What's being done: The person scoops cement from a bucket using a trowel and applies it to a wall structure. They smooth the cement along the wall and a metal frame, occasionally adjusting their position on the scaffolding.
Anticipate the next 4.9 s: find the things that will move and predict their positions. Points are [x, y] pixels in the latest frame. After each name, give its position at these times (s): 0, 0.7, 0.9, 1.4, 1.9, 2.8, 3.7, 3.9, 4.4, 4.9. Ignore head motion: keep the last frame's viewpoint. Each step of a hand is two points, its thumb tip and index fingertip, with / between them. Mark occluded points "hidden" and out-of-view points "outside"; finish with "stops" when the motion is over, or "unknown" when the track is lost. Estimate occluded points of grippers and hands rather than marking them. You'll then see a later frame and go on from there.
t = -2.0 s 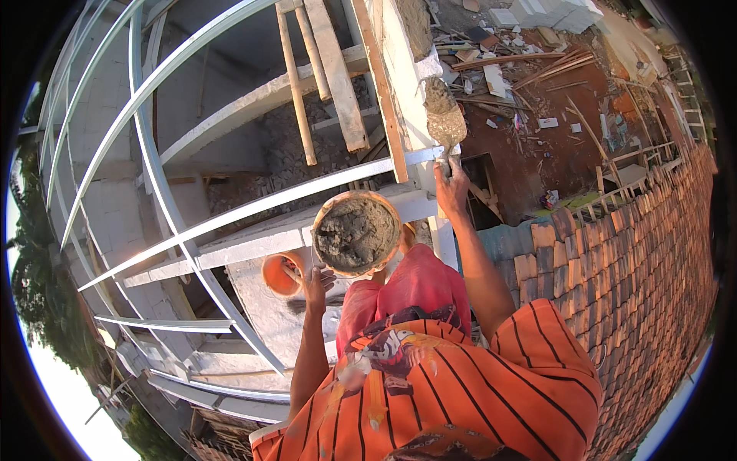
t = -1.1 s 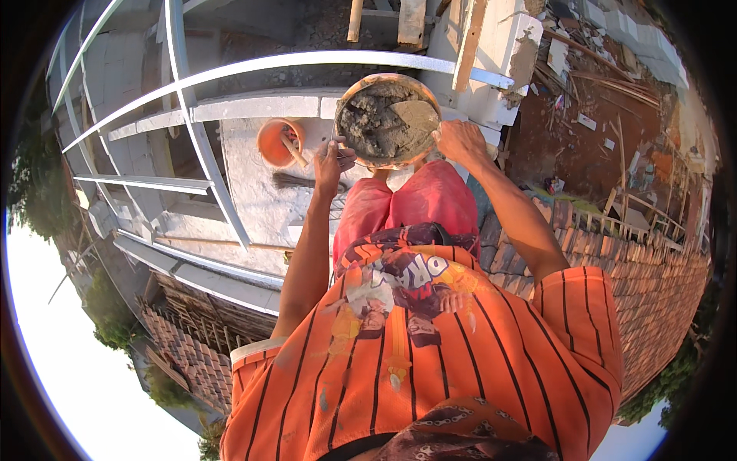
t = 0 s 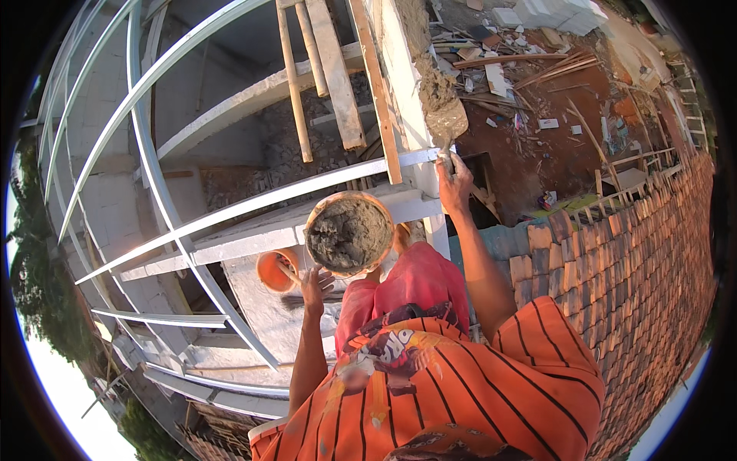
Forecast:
cement trowel with wooden handle: [446, 122] [454, 93] [438, 53] [450, 122] [446, 118] [458, 143] [370, 239] [392, 236] [474, 87] [437, 32]
left hand: [313, 267]/[320, 265] [319, 279]/[328, 280] [320, 282]/[330, 282] [325, 283]/[337, 282] [321, 280]/[329, 281] [327, 286]/[335, 286] [309, 298]/[313, 295] [309, 308]/[312, 305] [321, 303]/[321, 300] [329, 311]/[329, 309]
right hand: [438, 161]/[444, 156] [479, 104]/[487, 101] [465, 63]/[473, 61] [472, 132]/[479, 134] [463, 128]/[469, 135] [471, 138]/[469, 153] [391, 247]/[401, 241] [410, 249]/[417, 240] [455, 128]/[466, 122] [447, 57]/[449, 63]

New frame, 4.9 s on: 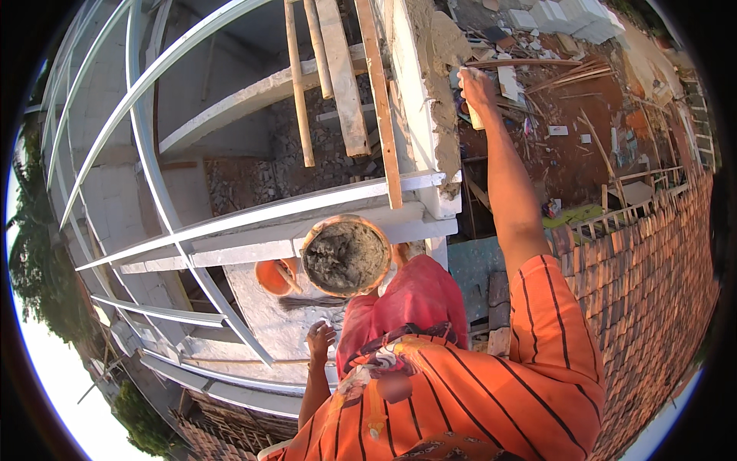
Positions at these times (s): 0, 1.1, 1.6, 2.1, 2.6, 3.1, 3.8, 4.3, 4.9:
cement trowel with wooden handle: [450, 44] [322, 261] [284, 301] [301, 297] [303, 299] [303, 300] [303, 302] [303, 304] [311, 309]
long thin wooden strip: [381, 92] [381, 92] [369, 41] [401, 53] [423, 51] [429, 55] [441, 69] [442, 135] [432, 90]
left hand: [324, 326]/[324, 322] [359, 288]/[361, 278] [328, 311]/[328, 311] [342, 315]/[343, 315] [341, 317]/[341, 317] [342, 317]/[341, 317] [340, 318]/[339, 319] [341, 319]/[342, 320] [349, 324]/[349, 324]
right hand: [459, 73]/[461, 79] [374, 279]/[374, 271] [372, 108]/[386, 83] [405, 118]/[412, 96] [427, 113]/[433, 91] [437, 116]/[442, 96] [447, 109]/[452, 91] [444, 120]/[450, 103] [445, 141]/[450, 123]

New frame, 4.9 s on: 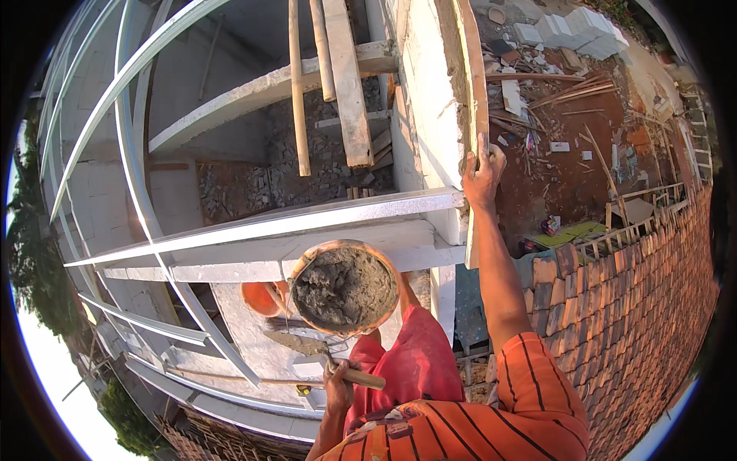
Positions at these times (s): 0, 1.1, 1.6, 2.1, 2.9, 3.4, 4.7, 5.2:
cement trowel with wooden handle: [301, 343] [287, 340] [285, 342] [285, 340] [278, 346] [254, 369] [272, 389] [295, 319]
long thin wooden strip: [477, 86] [497, 54] [470, 53] [467, 58] [433, 86] [243, 112] [232, 200] [190, 146]
left hand: [345, 363]/[345, 363] [332, 359]/[331, 359] [329, 360]/[328, 359] [329, 358]/[327, 356] [320, 362]/[319, 361] [291, 378]/[291, 378] [298, 398]/[300, 397] [346, 388]/[324, 356]
right hand: [472, 154]/[481, 132] [494, 104]/[499, 85] [472, 115]/[476, 95] [468, 165]/[474, 147] [445, 176]/[448, 160] [271, 257]/[261, 245] [239, 284]/[231, 269] [314, 376]/[320, 346]

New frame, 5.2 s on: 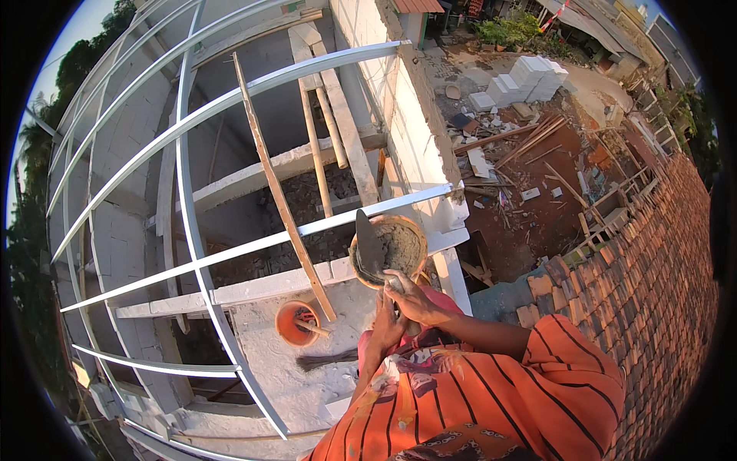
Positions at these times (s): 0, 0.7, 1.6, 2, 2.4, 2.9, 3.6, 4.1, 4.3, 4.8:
cement trowel with wooden handle: [370, 245] [454, 110] [455, 103] [444, 62] [433, 60] [433, 60] [429, 59] [458, 172] [475, 226] [424, 240]
left hand: [410, 310]/[389, 283] [366, 359]/[358, 360] [377, 367]/[372, 365] [373, 368]/[369, 367] [377, 377]/[375, 377] [382, 374]/[375, 372] [390, 369]/[382, 369] [382, 359]/[376, 358] [374, 345]/[368, 342] [334, 387]/[331, 381]
right hand: [386, 290]/[386, 271] [458, 108]/[461, 112] [470, 118]/[473, 110] [459, 76]/[459, 70] [452, 69]/[447, 62] [451, 71]/[447, 65] [452, 74]/[451, 62] [474, 192]/[474, 195] [485, 254]/[487, 256] [448, 252]/[450, 249]

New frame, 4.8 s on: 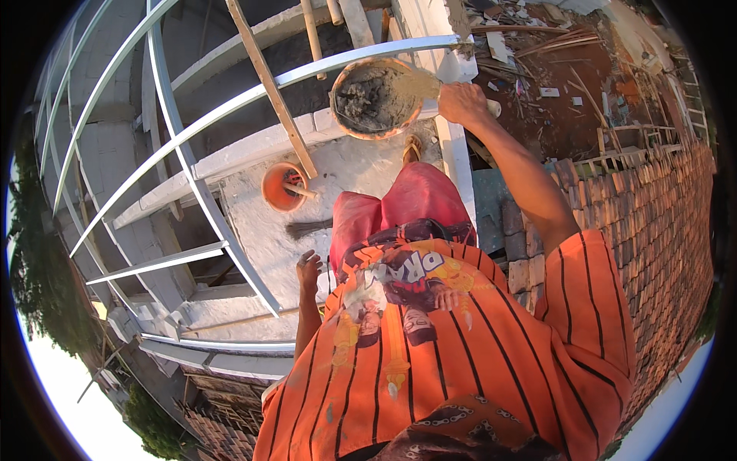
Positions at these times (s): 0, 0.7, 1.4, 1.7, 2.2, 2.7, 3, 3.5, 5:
cement trowel with wooden handle: [419, 85] [392, 113] [396, 102] [390, 113] [413, 108] [487, 70] [490, 74] [473, 75] [477, 65]
left hand: [316, 257]/[313, 250] [339, 183]/[332, 179] [351, 130]/[345, 129] [349, 137]/[348, 139] [333, 137]/[338, 139] [328, 140]/[333, 142] stops
right hand: [447, 101]/[451, 100] [405, 127]/[410, 129] [411, 118]/[419, 116] [408, 134]/[415, 132] [421, 136]/[419, 142] [466, 101]/[480, 96] [475, 104]/[478, 102] [480, 97]/[483, 105] [472, 94]/[479, 94]

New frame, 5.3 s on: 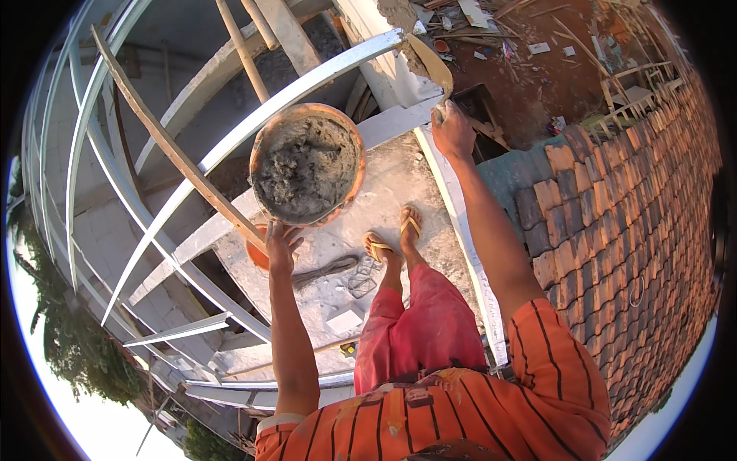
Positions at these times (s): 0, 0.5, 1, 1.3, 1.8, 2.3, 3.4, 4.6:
cement trowel with wooden handle: [433, 66] [415, 82] [456, 92] [466, 96] [329, 135] [247, 140] [229, 164] [167, 270]
bucket of cement: [306, 165] [306, 165] [306, 165] [306, 165] [307, 161] [298, 168] [317, 329] [389, 348]
left hand: [278, 221]/[285, 218] [278, 222]/[286, 219] [278, 222]/[286, 218] [286, 215]/[284, 211] [306, 181]/[304, 168] [313, 182]/[310, 161] [313, 330]/[319, 332] [414, 357]/[409, 357]
right hand: [436, 111]/[449, 103] [424, 130]/[436, 121] [457, 133]/[452, 140] [463, 154]/[459, 151] [356, 201]/[362, 184] [281, 170]/[285, 170] [271, 189]/[272, 178] [186, 268]/[184, 262]

